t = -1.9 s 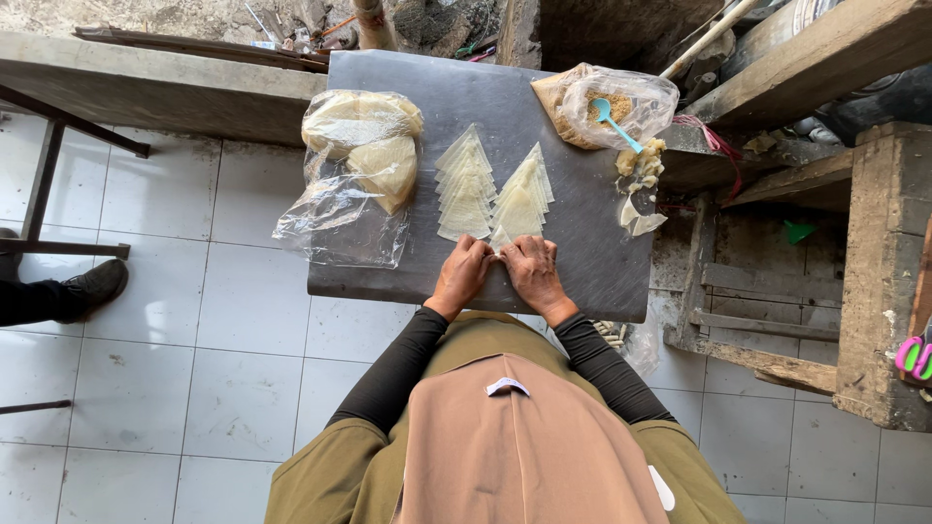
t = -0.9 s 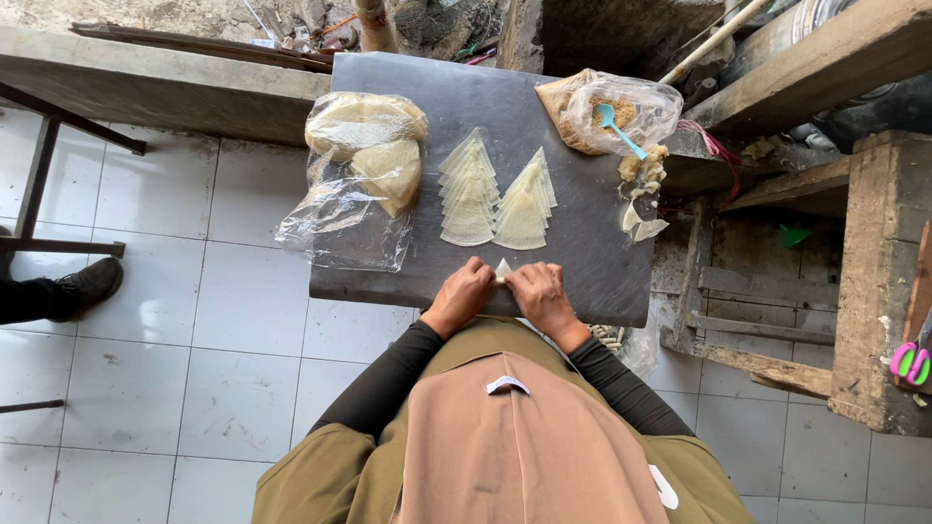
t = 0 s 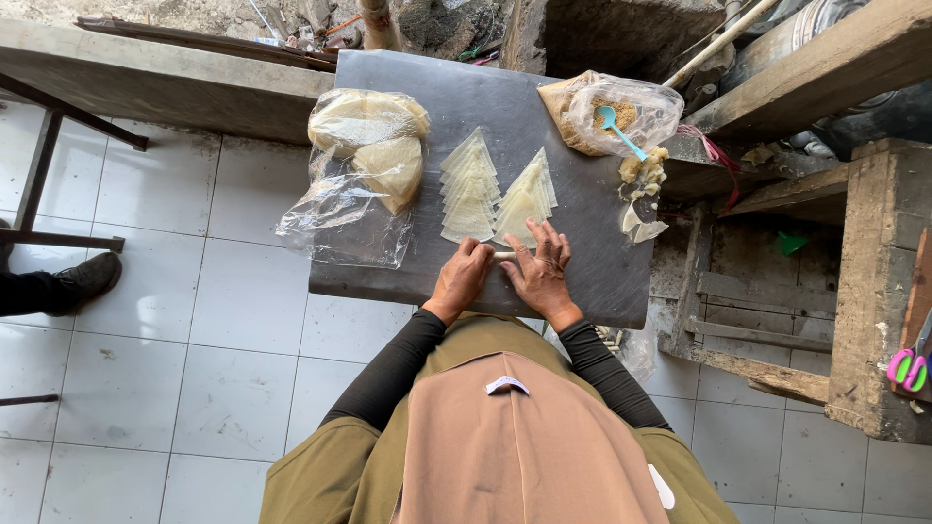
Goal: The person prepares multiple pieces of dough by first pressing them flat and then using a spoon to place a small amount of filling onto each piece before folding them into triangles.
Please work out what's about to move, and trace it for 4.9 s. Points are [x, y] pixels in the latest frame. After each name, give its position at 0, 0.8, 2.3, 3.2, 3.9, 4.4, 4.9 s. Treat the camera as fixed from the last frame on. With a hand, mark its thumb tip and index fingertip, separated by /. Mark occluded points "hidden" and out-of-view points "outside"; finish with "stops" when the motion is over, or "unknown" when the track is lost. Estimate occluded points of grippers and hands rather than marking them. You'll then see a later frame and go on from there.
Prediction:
small blue plastic spoon: [620, 131] [620, 131] [620, 131] [611, 129] [620, 132] [555, 223] [499, 264]
thin triangular pastry wrapper: [467, 221] [467, 221] [475, 225] [517, 213] [486, 260] stops
left hand: [491, 259]/[491, 252] [455, 241]/[443, 236] [453, 237]/[444, 237] [503, 213]/[500, 204] [466, 268]/[461, 264] stops
right hand: [501, 269]/[505, 238] [653, 342]/[651, 337] [509, 252]/[509, 238] [623, 148]/[629, 138] [637, 153]/[634, 150] [577, 241]/[575, 234] [527, 280]/[522, 271]

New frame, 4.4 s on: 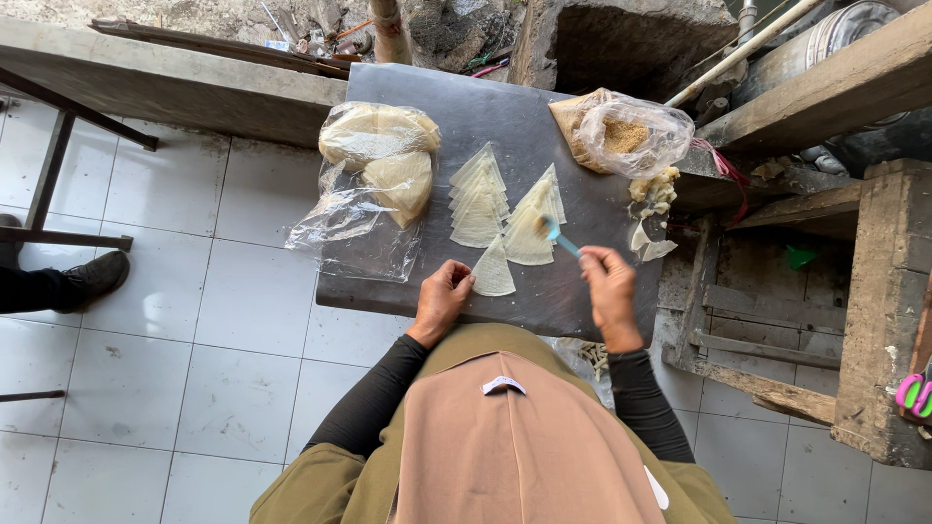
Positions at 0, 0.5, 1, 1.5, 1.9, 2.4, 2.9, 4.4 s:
small blue plastic spoon: [562, 240] [505, 281] [519, 268] [634, 147] [624, 153] stops
left hand: [472, 278]/[466, 274] [470, 277]/[465, 273] [469, 276]/[464, 272] [471, 275]/[468, 270] [473, 278]/[469, 271] [479, 282]/[475, 272] [481, 284]/[482, 273] [484, 283]/[486, 277]
right hand: [583, 258]/[581, 251] [532, 297]/[527, 287] [547, 284]/[548, 276] [654, 164]/[657, 157] [562, 251]/[562, 244] [514, 294]/[511, 288] [502, 288]/[500, 281] [502, 287]/[500, 281]

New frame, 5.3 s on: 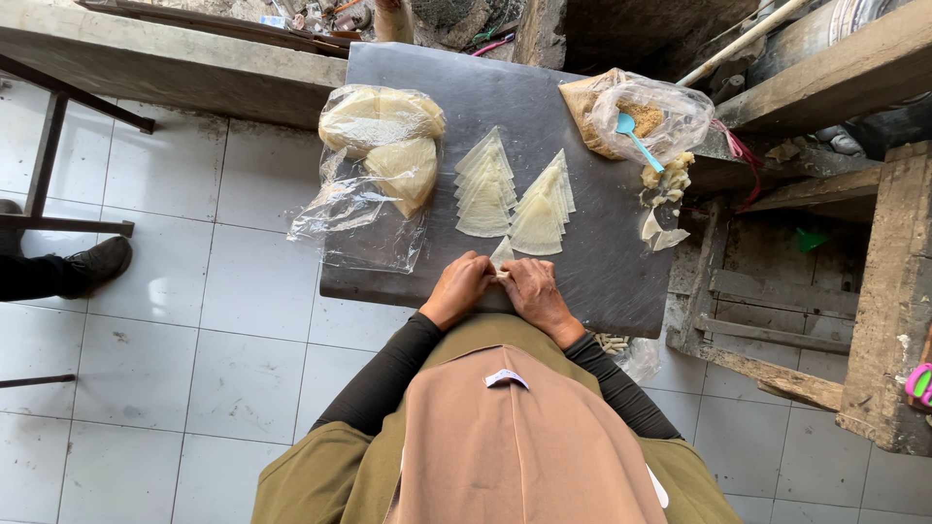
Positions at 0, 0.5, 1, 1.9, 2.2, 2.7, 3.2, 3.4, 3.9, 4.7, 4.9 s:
thin triangular pastry wrapper: [501, 262] [497, 261] [499, 259] [499, 271] [496, 272] [499, 252] [534, 292] [598, 362] hidden hidden hidden
thin triangular pastry wrapper: hidden hidden hidden hidden hidden hidden [484, 216] [484, 216] [484, 216] [545, 218] [500, 264]
left hand: [489, 277]/[488, 273] [488, 271]/[484, 266] [493, 269]/[486, 264] [486, 277]/[487, 274] [485, 271]/[487, 257] [486, 260]/[490, 250] [489, 264]/[485, 245] [459, 241]/[450, 228] [469, 224]/[457, 223] [526, 227]/[523, 209] [486, 266]/[483, 253]
right hand: [500, 280]/[502, 271] [499, 275]/[498, 267] [502, 270]/[501, 263] [510, 283]/[504, 274] [501, 297]/[505, 262] [491, 272]/[502, 229] [544, 304]/[548, 292] [598, 367]/[603, 355] [654, 343]/[665, 337] [666, 175]/[681, 164] [647, 147]/[656, 145]

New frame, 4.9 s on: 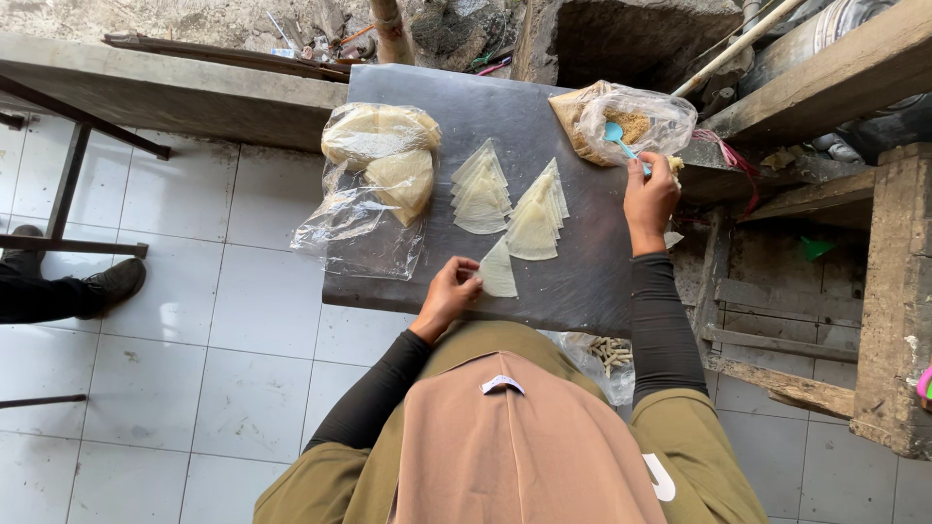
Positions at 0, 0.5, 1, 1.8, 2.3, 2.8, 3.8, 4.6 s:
small blue plastic spoon: [625, 146] [623, 138] [638, 152] [507, 288] [504, 290] [514, 285] [628, 154] [626, 153]
left hand: [482, 277]/[479, 265] [476, 283]/[472, 278] [472, 283]/[470, 279] [470, 284]/[469, 280] [469, 284]/[467, 279] [469, 284]/[466, 279] [472, 283]/[472, 275] [477, 287]/[476, 277]
right hand: [634, 158]/[644, 156] [633, 158]/[636, 153] [659, 180]/[657, 177] [538, 307]/[539, 299] [535, 309]/[534, 298] [547, 301]/[549, 292] [641, 166]/[675, 142] [520, 302]/[516, 288]

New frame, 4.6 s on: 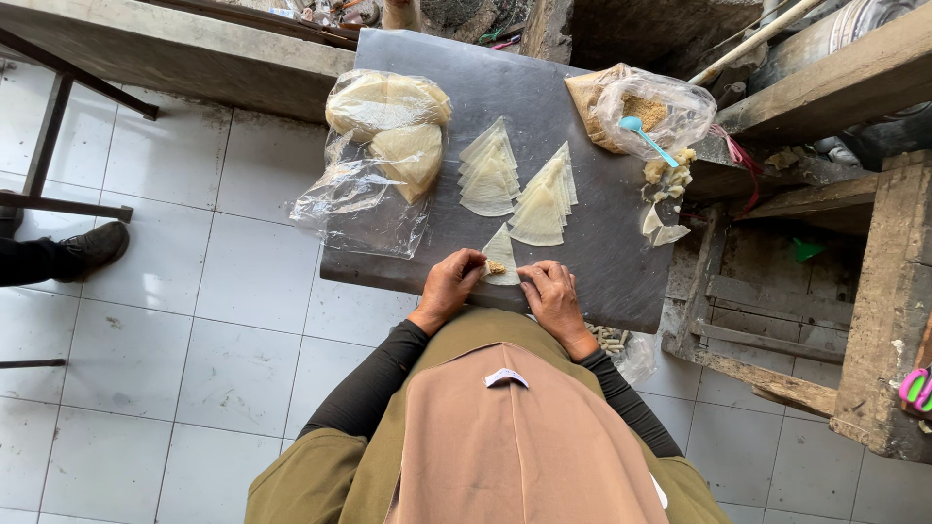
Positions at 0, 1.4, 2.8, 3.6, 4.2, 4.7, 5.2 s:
right hand: [524, 286]/[521, 272] [499, 274]/[501, 262] [500, 281]/[495, 265] [502, 265]/[499, 255] stops

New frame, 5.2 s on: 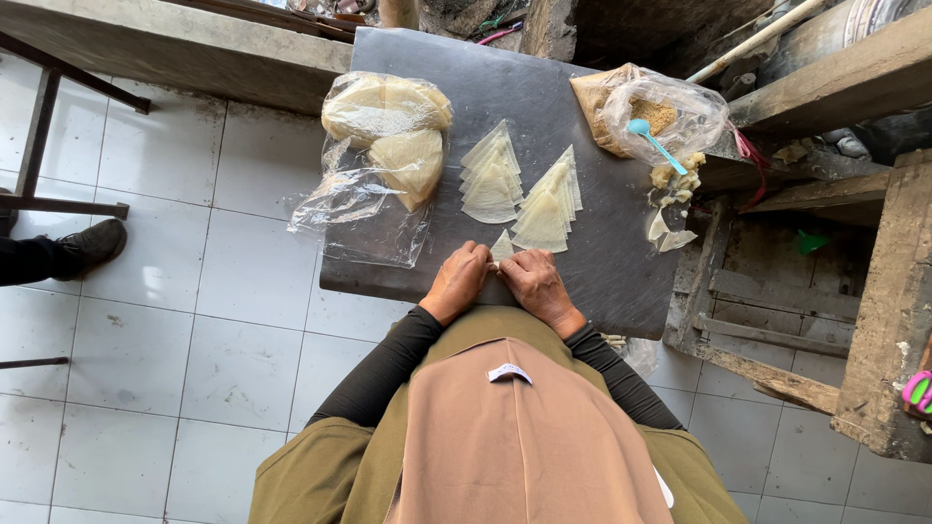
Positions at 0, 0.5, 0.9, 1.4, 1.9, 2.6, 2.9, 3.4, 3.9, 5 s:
thin triangular pastry wrapper: [501, 252] [500, 247] [498, 247] [499, 246] [499, 252] [491, 258] [494, 250] [531, 266] hidden hidden
left hand: [490, 263]/[486, 260] [490, 257]/[485, 254] [491, 259]/[485, 255] [492, 261]/[488, 254] [489, 261]/[486, 258] [483, 265]/[484, 251] [485, 257]/[487, 246] [499, 259]/[494, 239] [474, 210]/[463, 208] [481, 216]/[478, 210]
right hand: [502, 272]/[502, 268] [502, 266]/[502, 257] [504, 261]/[501, 254] [506, 260]/[502, 251] [509, 265]/[505, 257] [491, 279]/[498, 237] [489, 269]/[495, 229] [540, 278]/[545, 266] [664, 353]/[673, 354] [712, 264]/[715, 257]

